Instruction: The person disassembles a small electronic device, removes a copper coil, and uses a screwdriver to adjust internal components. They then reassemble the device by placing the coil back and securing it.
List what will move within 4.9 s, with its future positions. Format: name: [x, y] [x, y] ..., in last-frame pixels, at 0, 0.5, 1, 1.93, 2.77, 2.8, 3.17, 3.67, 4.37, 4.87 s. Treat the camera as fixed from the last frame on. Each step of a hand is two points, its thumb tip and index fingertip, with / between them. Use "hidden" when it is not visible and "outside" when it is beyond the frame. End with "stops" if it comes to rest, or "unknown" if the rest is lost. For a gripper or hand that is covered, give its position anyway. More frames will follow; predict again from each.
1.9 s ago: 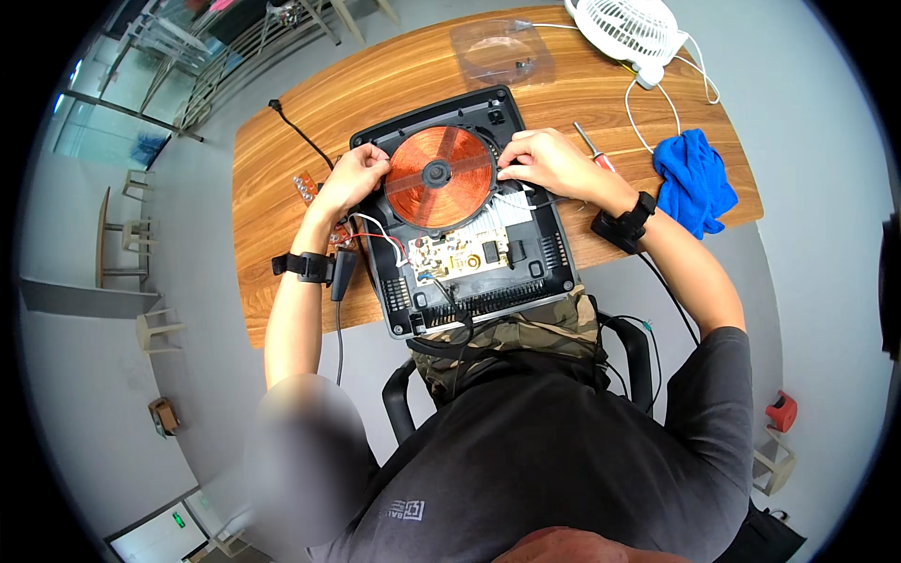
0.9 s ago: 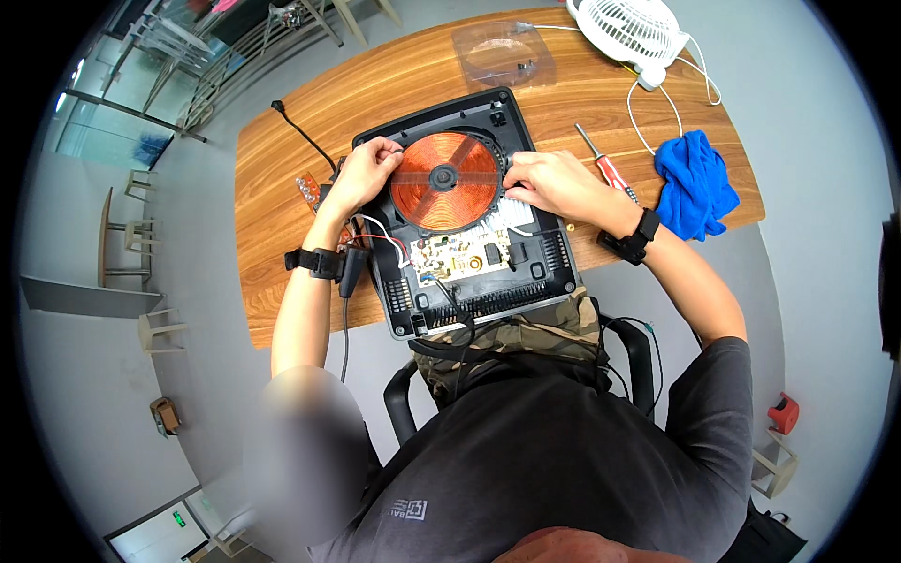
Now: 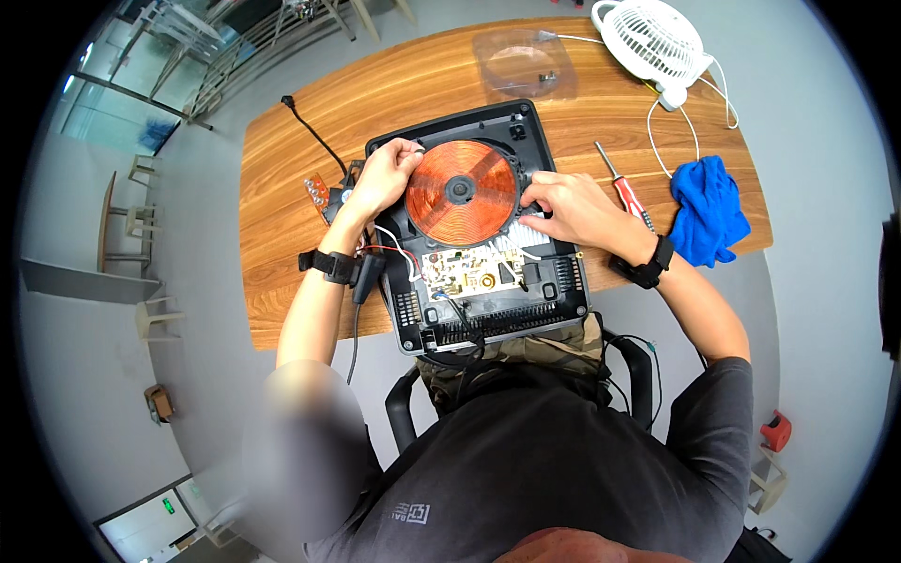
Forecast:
left hand: [418, 154]/[418, 155] [413, 156]/[410, 156] [410, 166]/[409, 171] [410, 171]/[404, 180] [410, 178]/[407, 177] [410, 178]/[407, 178] [400, 193]/[409, 176] [404, 189]/[404, 186] [411, 199]/[411, 207] [410, 204]/[407, 212]
right hand: [527, 222]/[532, 209] [530, 209]/[531, 200] [536, 193]/[537, 182] [537, 202]/[543, 185] [535, 215]/[540, 191] [535, 215]/[540, 191] [537, 210]/[540, 192] [536, 208]/[530, 182] [537, 212]/[530, 187] [540, 220]/[537, 196]

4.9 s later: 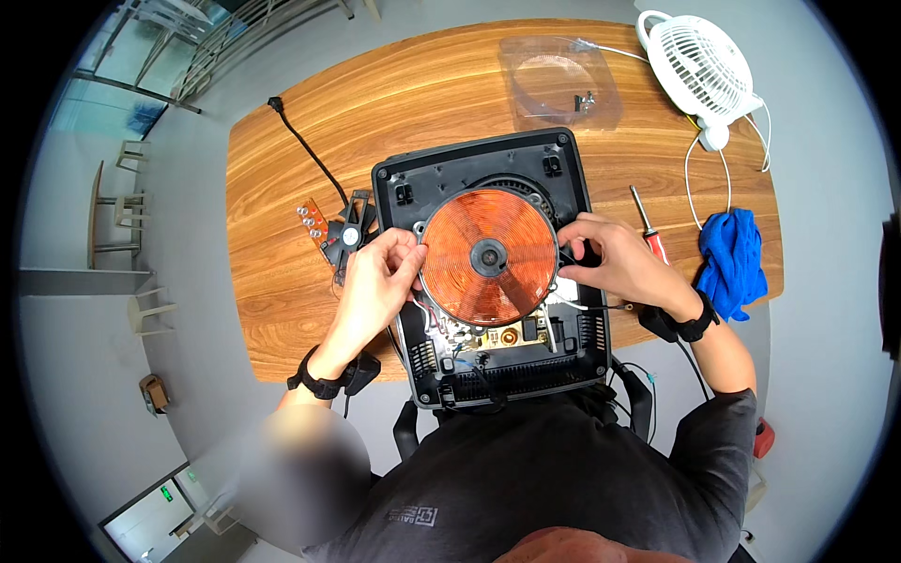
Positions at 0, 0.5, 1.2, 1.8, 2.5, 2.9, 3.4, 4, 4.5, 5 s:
round copper induction coil: [489, 258] [515, 300] [513, 313] [486, 242] [476, 244] [477, 242] [477, 240] [485, 295] [495, 306] [503, 314]
left hand: [423, 251]/[420, 258] [451, 291]/[445, 296] [451, 305]/[442, 305] [433, 204]/[425, 213] [419, 211]/[414, 222] [415, 217]/[411, 229] [414, 215]/[410, 228] [426, 274]/[414, 295] [440, 285]/[420, 306] [446, 294]/[427, 313]
right hand: [568, 278]/[567, 250] [590, 323]/[591, 296] [584, 334]/[587, 309] [556, 288]/[566, 265] [549, 285]/[555, 257] [556, 272]/[555, 242] [556, 266]/[555, 241] [568, 317]/[566, 291] [574, 325]/[574, 301] [580, 333]/[580, 310]

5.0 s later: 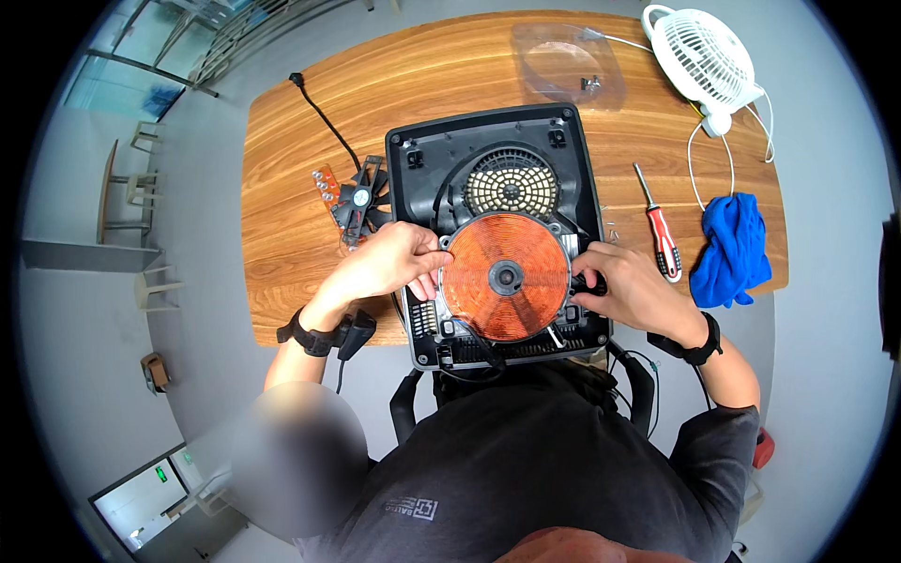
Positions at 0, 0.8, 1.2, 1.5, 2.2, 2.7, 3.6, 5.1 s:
round copper induction coil: [505, 277] [497, 267] [471, 276] [467, 297] [484, 327] [492, 275] [496, 210] [500, 209]
left hand: [450, 256]/[430, 274] [440, 250]/[426, 257] [412, 270]/[404, 267] [402, 314]/[418, 291] [418, 356]/[407, 327] [431, 257]/[435, 241] [453, 175]/[444, 162] [441, 225]/[431, 234]
right hand: [582, 302]/[582, 277] [576, 301]/[577, 276] [552, 291]/[547, 266] [548, 303]/[548, 279] [564, 328]/[563, 308] [566, 306]/[580, 292] [563, 246]/[572, 239] [569, 238]/[579, 233]

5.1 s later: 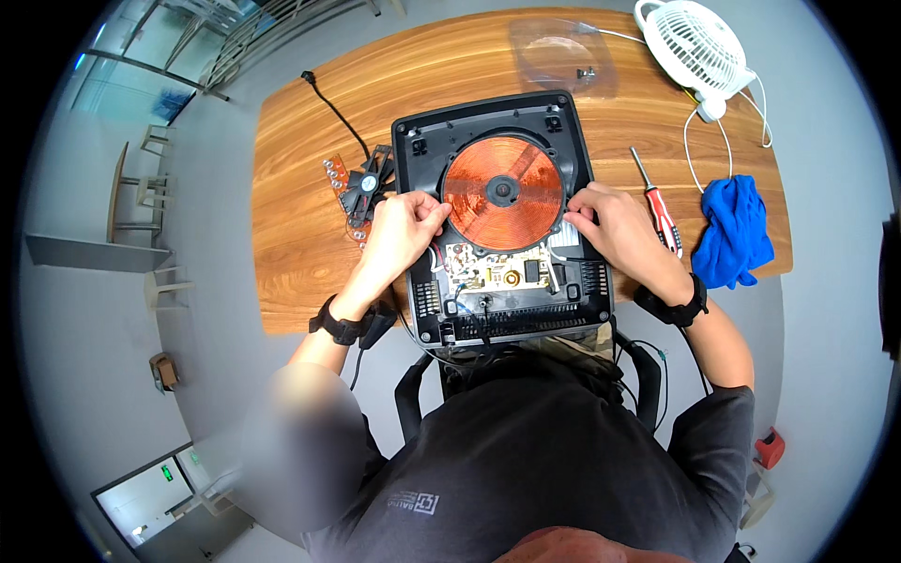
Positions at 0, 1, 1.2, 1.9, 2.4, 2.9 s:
round copper induction coil: [503, 191] [501, 187] [493, 186] [486, 175] [495, 172] [492, 170]
left hand: [446, 208]/[437, 218] [441, 207]/[431, 212] [441, 200]/[427, 195] [436, 173]/[428, 173] [445, 166]/[434, 154] [444, 168]/[431, 162]
right hand: [570, 218]/[580, 214] [570, 211]/[576, 200] [565, 207]/[570, 196] [558, 203]/[562, 192] [560, 206]/[567, 196] [559, 200]/[566, 188]

